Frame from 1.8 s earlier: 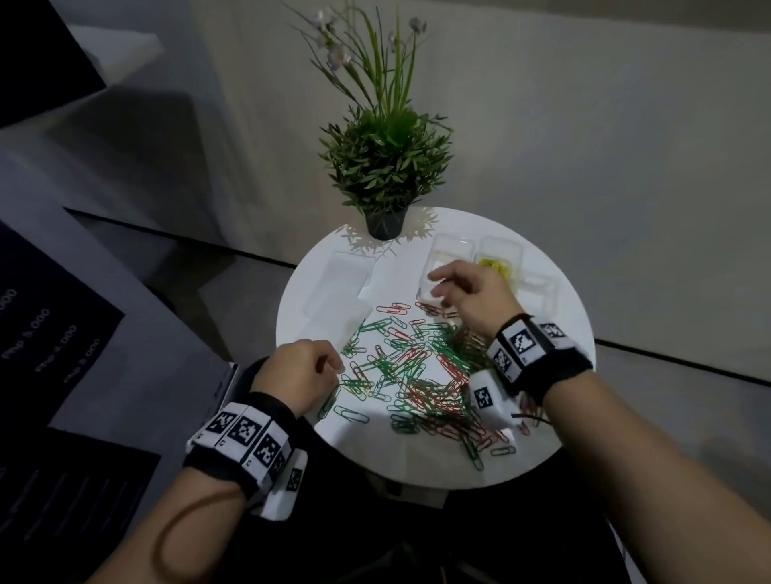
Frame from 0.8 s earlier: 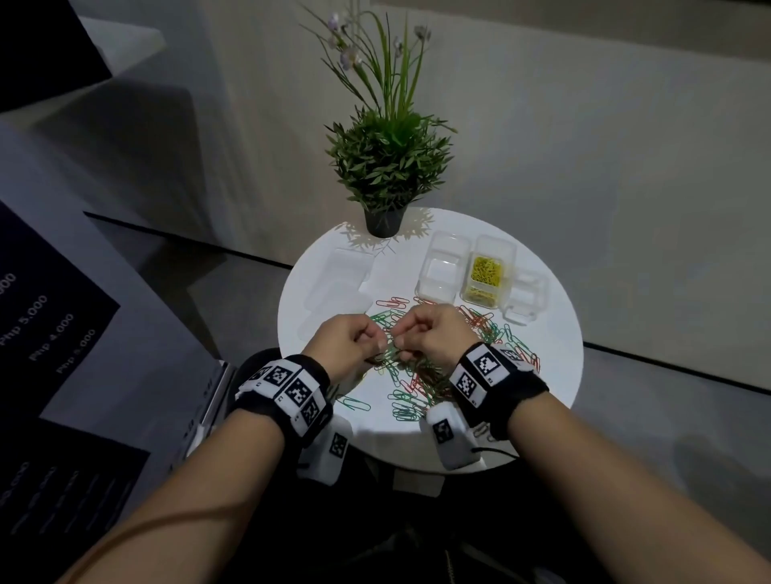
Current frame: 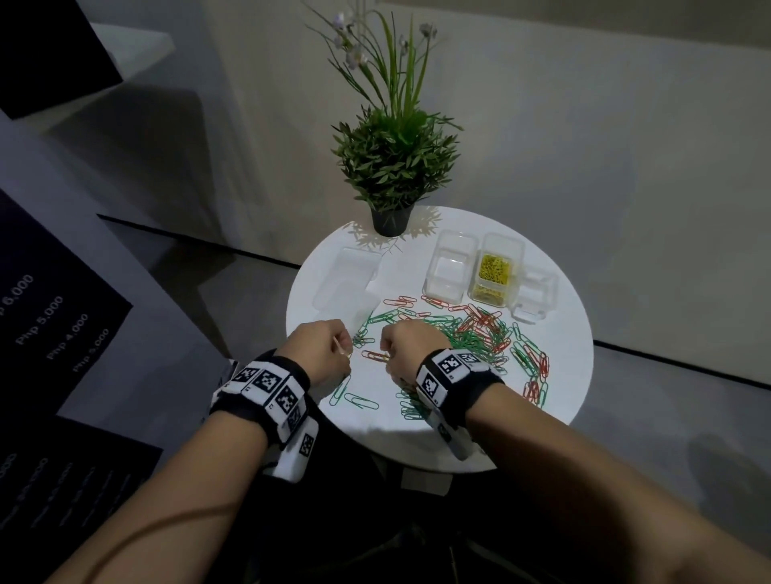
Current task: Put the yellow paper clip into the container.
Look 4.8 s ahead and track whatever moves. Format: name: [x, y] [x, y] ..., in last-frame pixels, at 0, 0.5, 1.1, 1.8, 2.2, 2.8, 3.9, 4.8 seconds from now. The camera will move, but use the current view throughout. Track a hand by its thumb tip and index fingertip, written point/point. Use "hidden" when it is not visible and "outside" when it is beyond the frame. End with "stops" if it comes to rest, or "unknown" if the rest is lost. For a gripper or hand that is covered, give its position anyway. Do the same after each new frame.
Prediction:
yellow paper clip: hidden [359, 319] hidden hidden [376, 321] [373, 324] hidden hidden
left hand: [345, 363]/[347, 354] [326, 344]/[337, 319] [361, 324]/[368, 333] [371, 320]/[365, 325] [367, 320]/[366, 324] [352, 314]/[364, 311] [345, 319]/[348, 336] [372, 382]/[357, 394]
right hand: [397, 368]/[385, 352] [410, 350]/[397, 348] [405, 364]/[394, 360] [424, 305]/[402, 309] [452, 372]/[433, 359] [495, 356]/[490, 354] [434, 348]/[421, 325] [478, 412]/[496, 410]

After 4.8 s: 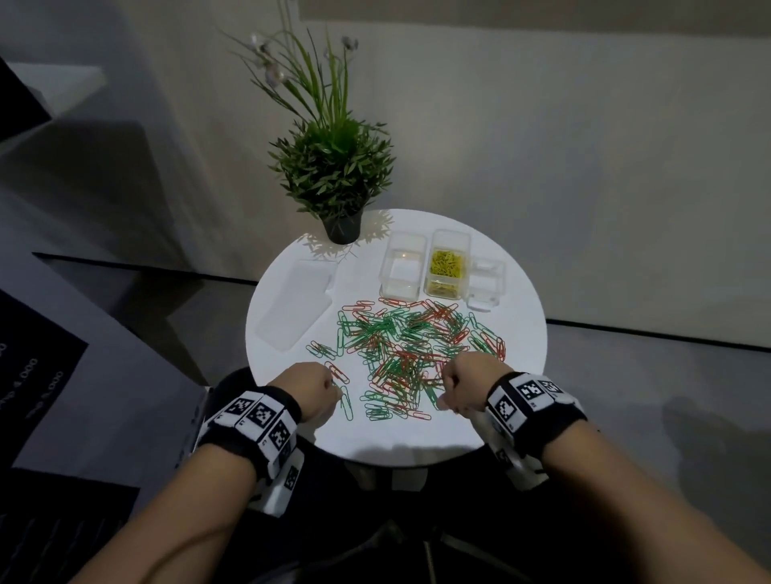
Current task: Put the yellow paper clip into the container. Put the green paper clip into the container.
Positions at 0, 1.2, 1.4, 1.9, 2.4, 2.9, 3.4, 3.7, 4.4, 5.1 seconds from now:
left hand: [335, 388]/[321, 402] [422, 274]/[434, 274] [402, 338]/[409, 341] [371, 329]/[378, 321] [383, 320]/[384, 323] [371, 308]/[375, 312] [356, 291]/[357, 305] [360, 311]/[371, 324] [376, 305]/[377, 313] [343, 292]/[350, 314]
right hand: [441, 404]/[457, 399] [497, 288]/[494, 280] [509, 350]/[506, 355] [453, 333]/[454, 337] [417, 334]/[416, 327] [422, 325]/[423, 313] [430, 314]/[418, 301] [432, 303]/[422, 312] [414, 327]/[404, 308] [409, 322]/[404, 331]

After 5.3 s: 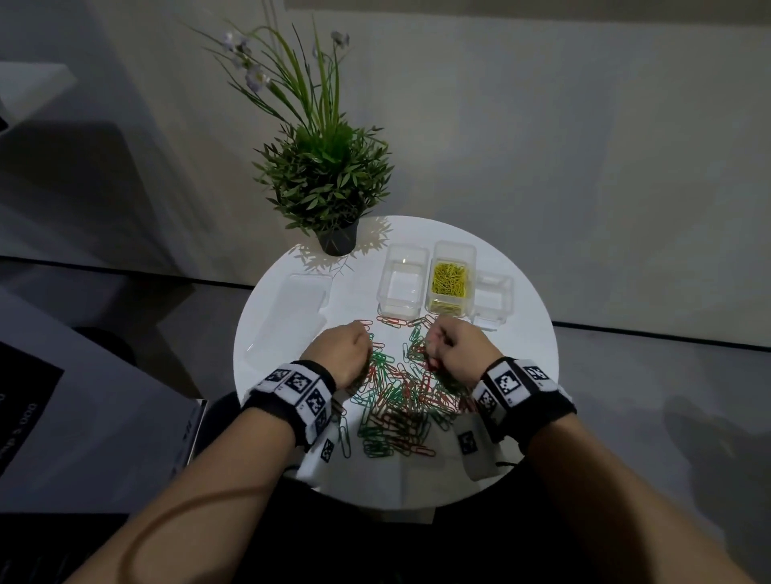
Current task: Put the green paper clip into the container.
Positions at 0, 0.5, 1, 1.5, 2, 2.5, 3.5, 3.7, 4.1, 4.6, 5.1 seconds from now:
bunch of green paper clips: hidden hidden hidden [504, 385] [516, 379] [488, 365] [448, 279] stops
left hand: [360, 333]/[363, 348] [360, 324]/[357, 341] [357, 355]/[368, 360] [345, 353]/[348, 362] [370, 364]/[359, 368] [356, 334]/[362, 354] [440, 239]/[453, 244] [414, 268]/[431, 270] [343, 366]/[348, 361] [366, 361]/[368, 359] [408, 298]/[411, 301]
right hand: [440, 346]/[425, 348] [442, 333]/[467, 359] [451, 369]/[456, 376] [480, 360]/[471, 352] [498, 344]/[504, 367] [484, 325]/[480, 352] [466, 223]/[444, 232] [454, 245]/[439, 220] [466, 280]/[459, 266] [473, 288]/[471, 283] [454, 289]/[448, 275]

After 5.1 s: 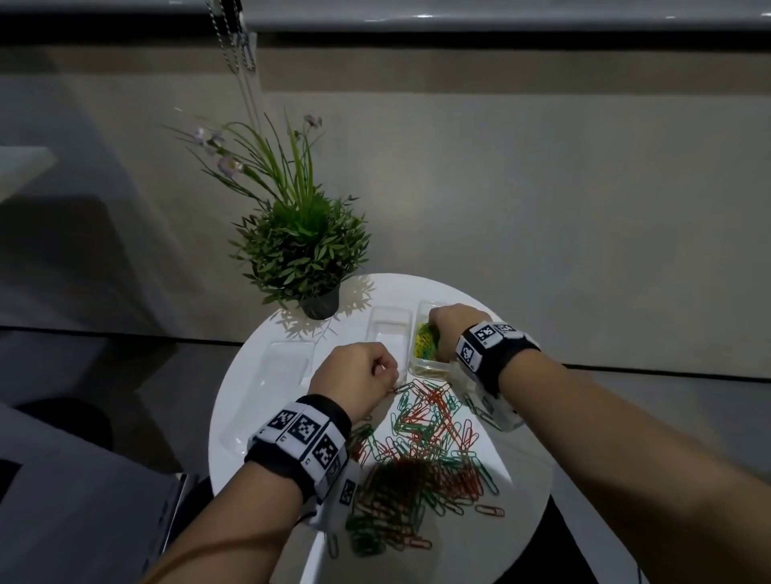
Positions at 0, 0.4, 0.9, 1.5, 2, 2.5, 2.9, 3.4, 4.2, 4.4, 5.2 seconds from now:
left hand: [392, 369]/[396, 371] [415, 334]/[421, 334] [434, 352]/[427, 342] [389, 320]/[399, 317] [374, 329]/[380, 328] [434, 333]/[428, 321] [433, 349]/[421, 333] [419, 322]/[420, 323] [423, 327]/[429, 326] [417, 344]/[421, 332] [375, 311]/[381, 310]
right hand: [441, 351]/[434, 336] [441, 333]/[438, 324] [483, 320]/[484, 310] [450, 328]/[451, 319] [424, 307]/[417, 302] [448, 337]/[445, 322] [451, 330]/[448, 325] [441, 334]/[438, 318] [442, 311]/[439, 315] [454, 295]/[452, 296] [453, 311]/[445, 310]

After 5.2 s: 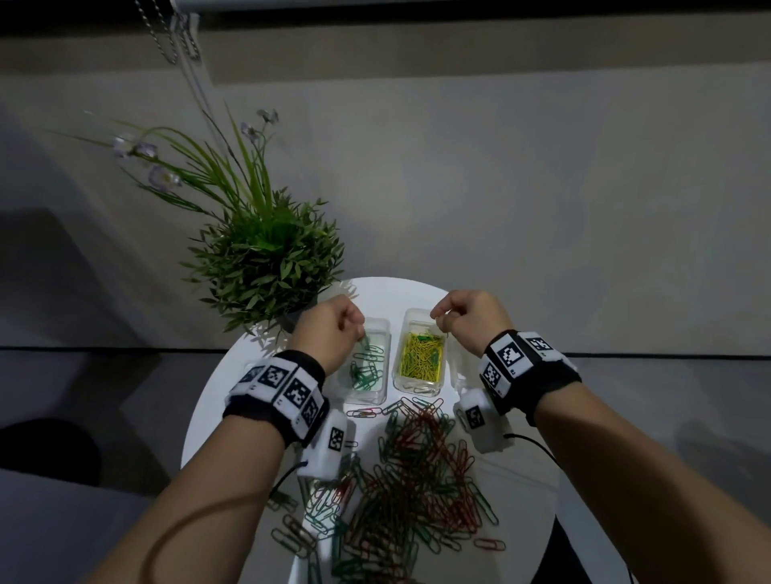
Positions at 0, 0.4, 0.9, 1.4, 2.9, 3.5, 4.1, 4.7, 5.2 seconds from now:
left hand: [355, 326]/[362, 326] [414, 334]/[418, 333] [411, 348]/[407, 340] [378, 313]/[380, 317] [352, 363]/[350, 338] [390, 341]/[402, 337] [393, 348]/[406, 336] [347, 340]/[360, 331] [354, 352]/[359, 341]
right hand: [442, 320]/[432, 321] [435, 322]/[427, 321] [434, 346]/[437, 319] [412, 309]/[422, 310] [432, 324]/[425, 326] [431, 344]/[427, 342] [428, 332]/[426, 329] [382, 312]/[379, 303] [411, 359]/[414, 347]

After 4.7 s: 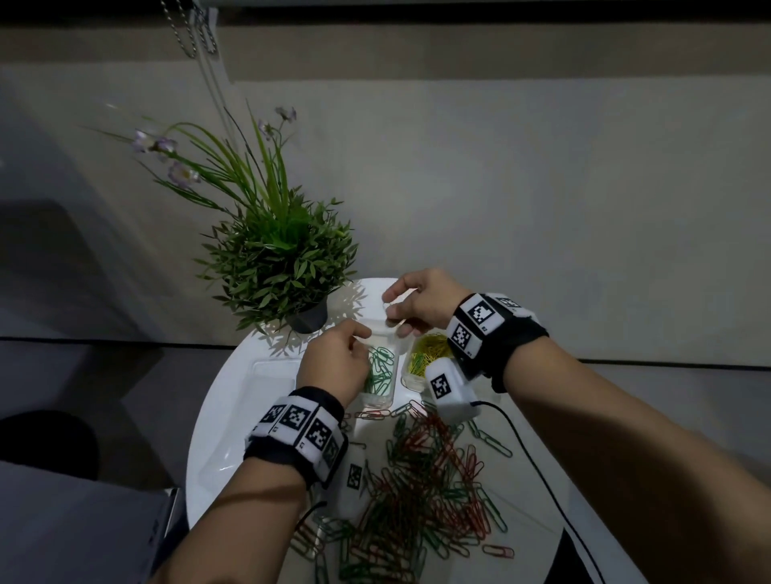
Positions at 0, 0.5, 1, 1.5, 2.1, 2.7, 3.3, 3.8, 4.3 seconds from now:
left hand: [357, 341]/[370, 332] [364, 353]/[369, 343] [367, 350]/[376, 344] [423, 339]/[427, 342] [354, 351]/[361, 341] [345, 464]/[350, 449] [353, 391]/[363, 388] [356, 395]/[366, 389] [327, 430]/[330, 410]
right hand: [393, 314]/[391, 305] [420, 362]/[424, 349] [436, 345]/[435, 349] [445, 331]/[439, 336] [446, 378]/[438, 375] [419, 383]/[415, 387] [382, 357]/[388, 325] [379, 355]/[384, 333] [441, 372]/[437, 363]

